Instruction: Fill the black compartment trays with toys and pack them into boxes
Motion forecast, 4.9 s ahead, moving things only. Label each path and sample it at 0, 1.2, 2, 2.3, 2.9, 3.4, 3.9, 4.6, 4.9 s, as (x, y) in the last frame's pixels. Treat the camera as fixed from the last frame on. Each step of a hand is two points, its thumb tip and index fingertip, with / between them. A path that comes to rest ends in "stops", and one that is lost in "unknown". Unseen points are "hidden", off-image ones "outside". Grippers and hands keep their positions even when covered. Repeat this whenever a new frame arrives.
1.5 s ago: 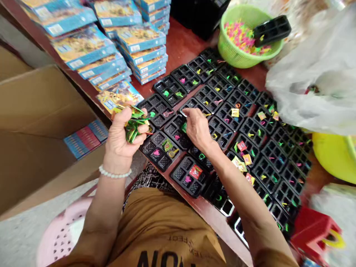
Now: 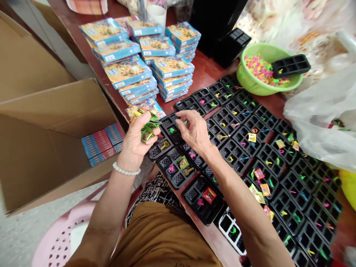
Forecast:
bunch of small colorful packets: (147, 126) (134, 120) (141, 117) (154, 117) (166, 112) (185, 115) (193, 117) (194, 115) (199, 116)
red packet: hidden hidden hidden hidden (192, 117) (206, 97) (209, 96) stops
left hand: (153, 109)/(148, 110) (134, 102)/(135, 103) (146, 100)/(142, 101) (160, 101)/(156, 101) (172, 98)/(167, 97) (199, 108)/(192, 103) (204, 113)/(199, 112) (202, 111)/(198, 112) (209, 113)/(204, 113)
right hand: (176, 121)/(173, 116) (163, 131)/(164, 134) (199, 105)/(200, 110) (200, 104)/(197, 107) (198, 112)/(196, 118) (209, 94)/(203, 95) (209, 99)/(204, 99) (226, 87)/(223, 88) (212, 98)/(204, 98)

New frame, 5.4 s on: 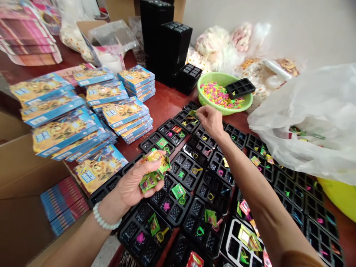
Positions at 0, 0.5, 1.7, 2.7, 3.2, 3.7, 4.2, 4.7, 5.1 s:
bunch of small colorful packets: (155, 171) (155, 171) (173, 179) (186, 189) (164, 205) (149, 223) (140, 227) (150, 232) (164, 227)
green packet: (193, 113) (196, 108) stops
lime green packet: hidden hidden hidden (207, 174) (204, 174) (198, 170) (200, 166) (205, 147) (204, 145)
left hand: (166, 161)/(165, 154) (165, 164)/(167, 155) (180, 171)/(179, 160) (196, 179)/(193, 171) (170, 190)/(170, 178) (158, 207)/(160, 192) (151, 219)/(151, 198) (164, 230)/(163, 200) (180, 228)/(178, 196)
right hand: (194, 113)/(194, 115) (195, 111)/(190, 112) (218, 124)/(214, 120) (221, 132)/(214, 131) (197, 171)/(193, 163) (197, 168)/(195, 161) (196, 166)/(194, 158) (204, 146)/(203, 140) (175, 228)/(170, 203)

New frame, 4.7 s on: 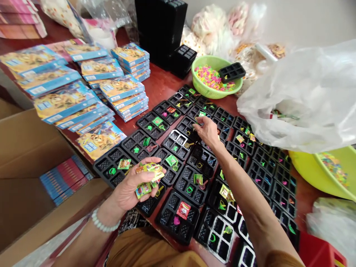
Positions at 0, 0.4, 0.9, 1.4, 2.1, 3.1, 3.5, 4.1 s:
bunch of small colorful packets: (149, 179) (160, 178) (167, 179) (149, 176) (172, 186) (180, 192) (177, 191) (170, 178)
yellow-green packet: hidden hidden (175, 167) (188, 140) (183, 140) stops
green packet: hidden hidden hidden hidden (186, 174) (216, 164) (234, 133) hidden
left hand: (159, 175)/(158, 161) (172, 176)/(171, 160) (183, 176)/(176, 160) (160, 170)/(157, 152) (187, 185)/(178, 175) (195, 189)/(189, 181) (190, 186)/(182, 176) (182, 172)/(172, 165)
right hand: (195, 124)/(195, 120) (168, 176)/(164, 164) (172, 176)/(177, 169) (189, 138)/(189, 134) (188, 179)/(189, 175) (218, 164)/(217, 161) (237, 133)/(235, 129) unknown

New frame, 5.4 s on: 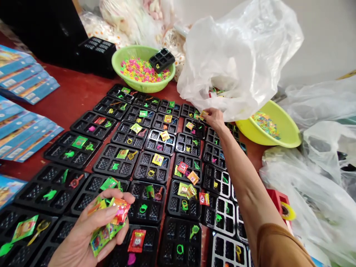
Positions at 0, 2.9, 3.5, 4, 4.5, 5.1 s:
bunch of small colorful packets: (108, 222) hidden hidden hidden hidden (131, 243)
yellow-green packet: hidden (191, 124) (193, 121) (220, 133) stops
right hand: (202, 115)/(201, 112) (188, 126)/(190, 123) (195, 122)/(194, 121) (221, 131)/(219, 128) (199, 138)/(194, 137) (183, 169)/(183, 163)

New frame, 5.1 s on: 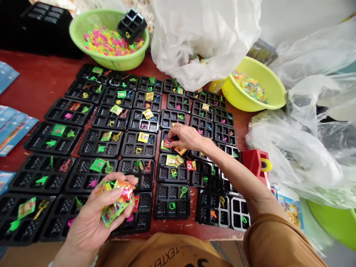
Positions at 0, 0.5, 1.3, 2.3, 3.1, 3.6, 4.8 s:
bunch of small colorful packets: (116, 201) (113, 203) (109, 204) (106, 210) (108, 218) (110, 218) (115, 218)
red packet: (167, 143) (177, 118) (181, 100) stops
lime green packet: (164, 146) (164, 146) (164, 145) (177, 115) stops
orange-yellow packet: (180, 150) (180, 150) (180, 150) (180, 150) (178, 146) (179, 147) (175, 136)
left hand: (131, 190)/(120, 178) (128, 192)/(117, 180) (117, 195)/(109, 183) (116, 197)/(108, 184) (118, 209)/(108, 194) (119, 208)/(112, 194) (124, 208)/(118, 196)
right hand: (169, 143)/(169, 139) (178, 116)/(180, 117) (164, 145)/(167, 139) (177, 112)/(177, 109) (178, 150)/(178, 143) (179, 151)/(179, 145) (174, 165)/(173, 153)

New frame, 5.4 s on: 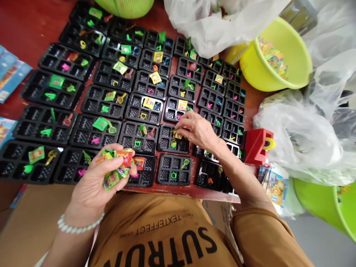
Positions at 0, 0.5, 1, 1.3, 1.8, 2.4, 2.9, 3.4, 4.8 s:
bunch of small colorful packets: (116, 168) (101, 178) (96, 173) (116, 171) (121, 171) (131, 167) (161, 158) (198, 152) (199, 152)
lime green packet: (177, 133) (178, 166) (180, 166) (180, 166) (180, 166) (180, 166) (180, 166) hidden hidden
red and yellow packet: (196, 136) (196, 136) (196, 136) (195, 136) (191, 133) (200, 126) (214, 94) (231, 97) (231, 97)
red packet: hidden hidden hidden hidden hidden hidden hidden (207, 143) (218, 117)
left hand: (126, 161)/(119, 149) (109, 171)/(102, 159) (104, 166)/(94, 154) (124, 166)/(116, 153) (130, 164)/(121, 150) (141, 161)/(129, 147) (178, 151)/(163, 139) (219, 146)/(200, 139) (221, 149)/(200, 141)
right hand: (177, 129)/(175, 129) (184, 167)/(177, 168) (209, 141)/(205, 135) (200, 141)/(196, 133) (196, 134)/(192, 133) (203, 123)/(200, 122) (221, 90)/(221, 87) (207, 150)/(203, 147) (218, 117)/(220, 114)

